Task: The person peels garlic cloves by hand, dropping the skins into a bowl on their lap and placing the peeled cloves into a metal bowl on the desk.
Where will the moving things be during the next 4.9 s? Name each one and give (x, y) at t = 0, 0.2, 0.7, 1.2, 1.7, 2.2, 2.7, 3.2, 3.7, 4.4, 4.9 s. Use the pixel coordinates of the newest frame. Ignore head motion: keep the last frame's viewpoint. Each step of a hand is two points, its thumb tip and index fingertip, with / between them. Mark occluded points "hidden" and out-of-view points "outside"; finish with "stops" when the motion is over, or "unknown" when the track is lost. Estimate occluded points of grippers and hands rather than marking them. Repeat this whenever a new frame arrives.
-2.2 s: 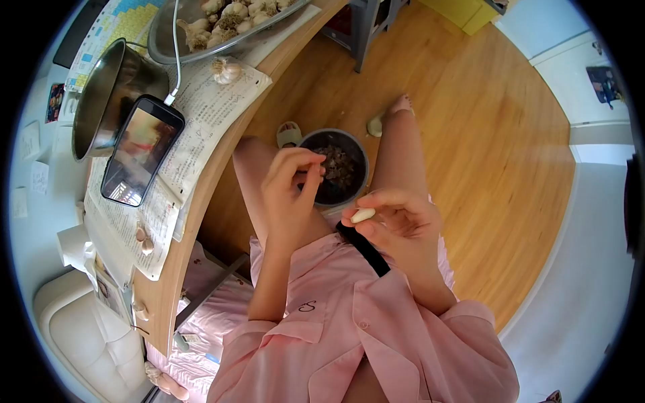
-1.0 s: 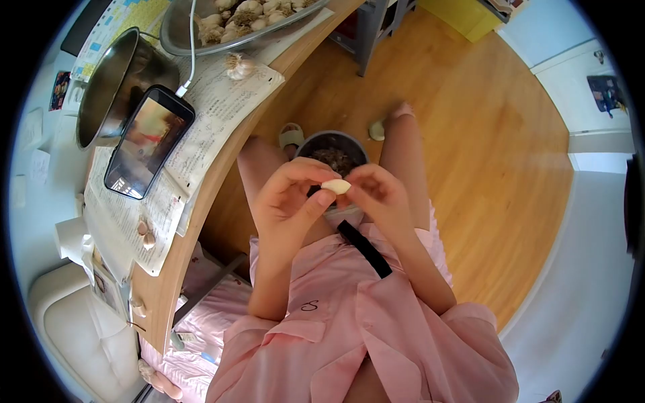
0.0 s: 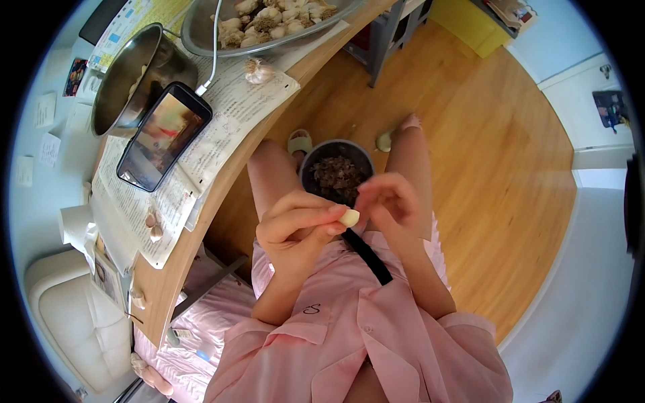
peeled garlic clove: (349, 218) (359, 225) (352, 246) (353, 243) (367, 235) (371, 241) (374, 243) (372, 257) (373, 263) hidden hidden
left hand: (343, 225)/(339, 209) (350, 230)/(349, 215) (359, 259)/(343, 234) (345, 231)/(341, 231) (355, 246)/(351, 229) (365, 259)/(355, 247) (363, 259)/(353, 231) (385, 269)/(387, 229) (372, 259)/(381, 242) (363, 251)/(378, 237) (363, 251)/(377, 236)
right hand: (365, 211)/(363, 194) (357, 244)/(366, 215) (356, 246)/(361, 237) (353, 248)/(360, 238) (372, 239)/(368, 221) (382, 250)/(359, 226) (382, 254)/(370, 230) (381, 258)/(366, 239) (373, 266)/(362, 244) (372, 264)/(358, 243) (372, 261)/(356, 240)

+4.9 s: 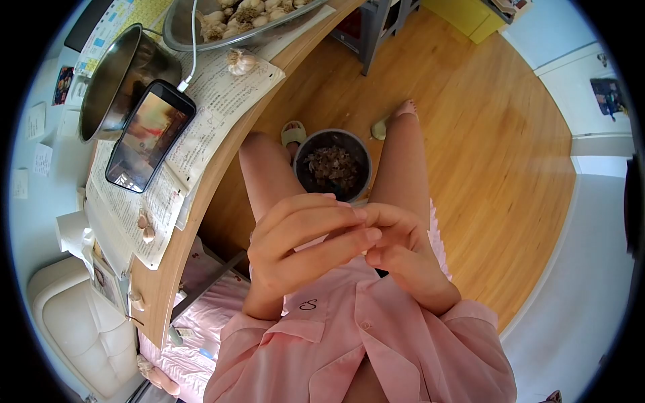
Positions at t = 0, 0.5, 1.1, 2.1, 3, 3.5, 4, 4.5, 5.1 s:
peeled garlic clove: hidden hidden (355, 249) (339, 239) (351, 241) (360, 234) (356, 241) (360, 225) (363, 199)
left hand: (353, 245)/(368, 229) (353, 247)/(365, 228) (352, 249)/(357, 225) (348, 245)/(343, 211) (336, 256)/(333, 237) (336, 254)/(325, 239) (351, 260)/(351, 251) (299, 179)/(306, 175) (339, 175)/(337, 170)
right hand: (364, 255)/(345, 234) (362, 253)/(345, 230) (353, 259)/(341, 234) (352, 243)/(331, 221) (355, 259)/(343, 220) (361, 252)/(355, 217) (358, 259)/(347, 227) (375, 223)/(343, 211) (377, 192)/(344, 189)

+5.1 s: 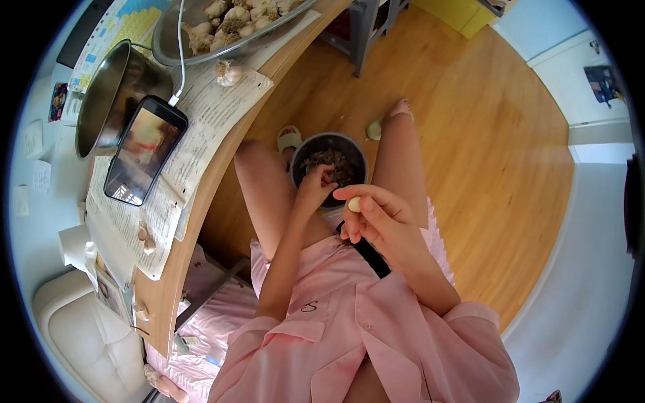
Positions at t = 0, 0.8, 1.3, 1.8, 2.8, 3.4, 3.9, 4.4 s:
peeled garlic clove: (355, 205) (339, 238) (336, 238) (340, 238) (318, 227) (324, 222) (291, 207) hidden
left hand: (335, 178)/(332, 174) (341, 255)/(338, 228) (338, 253)/(337, 228) (338, 245)/(342, 227) (304, 218)/(322, 217) (310, 212)/(330, 213) (274, 206)/(289, 196) (65, 155)/(64, 144)
right hand: (368, 197)/(336, 195) (349, 236)/(346, 205) (339, 240)/(326, 204) (344, 238)/(321, 213) (342, 239)/(342, 215) (343, 226)/(340, 217) (347, 176)/(346, 171) (339, 167)/(334, 160)

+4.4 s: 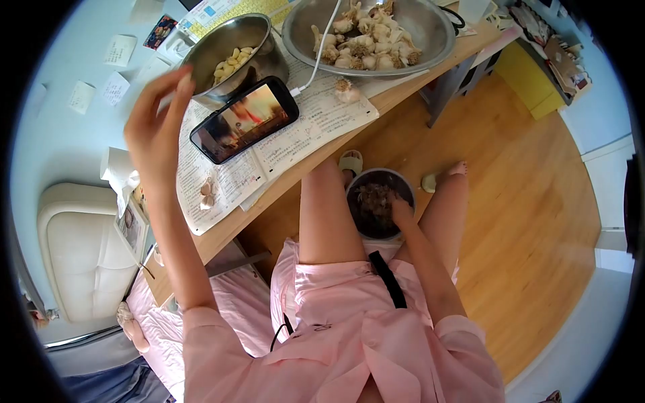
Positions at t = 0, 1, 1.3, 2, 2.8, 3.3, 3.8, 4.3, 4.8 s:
small garlic clove: (207, 188) (196, 193) (339, 232) (390, 222) (395, 222) (410, 248) hidden hidden hidden
left hand: (188, 83)/(186, 73) (205, 182)/(201, 177) (336, 234)/(333, 223) (388, 224)/(385, 223) (379, 200)/(378, 198) (381, 205)/(379, 204) (383, 208)/(383, 207) stops
right hand: (392, 204)/(389, 196) (385, 203)/(387, 202) (382, 219)/(376, 211) (396, 228)/(393, 222) (402, 224)/(394, 213) (420, 252)/(409, 237) outside/(422, 402) outside outside

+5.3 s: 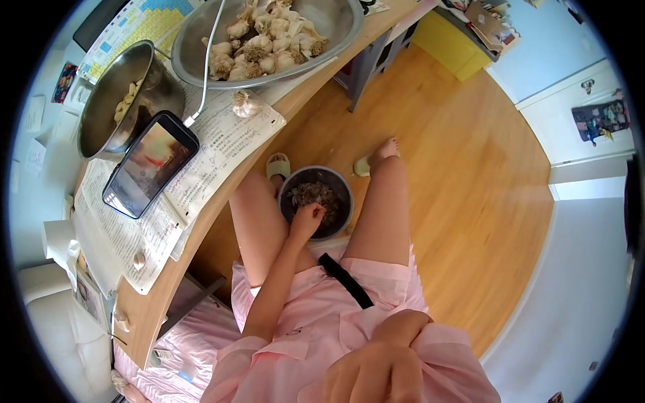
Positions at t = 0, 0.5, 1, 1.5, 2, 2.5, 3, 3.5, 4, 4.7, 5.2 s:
small garlic clove: hidden (341, 232) (339, 231) (332, 209) (335, 209) (332, 212) (329, 213) (332, 208) (333, 204) (325, 209) (321, 207)
left hand: (322, 210)/(322, 210) (315, 225)/(313, 207) (329, 228)/(328, 223) (311, 206)/(311, 203) (314, 198)/(312, 196) (325, 203)/(324, 208) (323, 209)/(327, 212) (322, 206)/(326, 209) (308, 198)/(310, 199) (320, 209)/(323, 205) (315, 207)/(315, 205)
right hand: outside (348, 232)/(343, 229) (347, 231)/(343, 226) (340, 210)/(332, 199) (334, 214)/(337, 203) (334, 215)/(343, 210) (335, 218)/(339, 214) (333, 214)/(337, 204) (334, 210)/(331, 199) (326, 216)/(328, 208) (334, 204)/(327, 202)

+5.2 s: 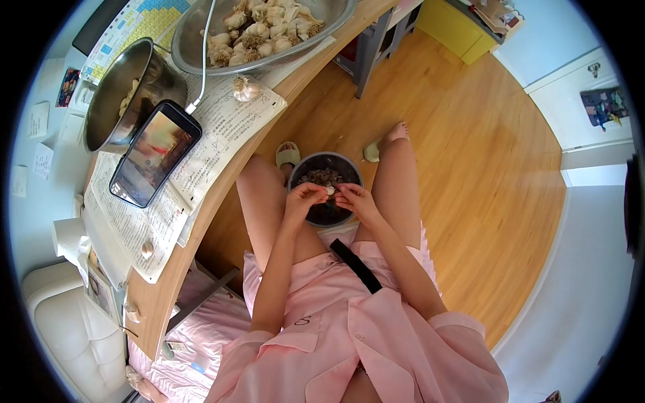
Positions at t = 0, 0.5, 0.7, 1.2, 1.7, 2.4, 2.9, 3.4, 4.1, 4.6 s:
small garlic clove: (330, 190) (326, 189) (327, 192) (330, 193) (334, 184) (327, 189) (322, 207) (334, 226) (341, 243) (358, 223)
left hand: (323, 191)/(323, 189) (320, 191)/(320, 188) (320, 192)/(320, 190) (324, 193)/(323, 191) (320, 189)/(321, 185) (323, 194)/(323, 184) (316, 207)/(316, 193) (315, 229)/(313, 214) (330, 244)/(328, 238) (310, 234)/(307, 227)
right hand: (342, 188)/(336, 186) (328, 192)/(325, 190) (332, 187)/(326, 192) (336, 192)/(329, 192) (341, 183)/(333, 180) (338, 189)/(330, 190) (337, 199)/(330, 187) (336, 231)/(333, 215) (336, 257)/(347, 239) (367, 226)/(358, 214)

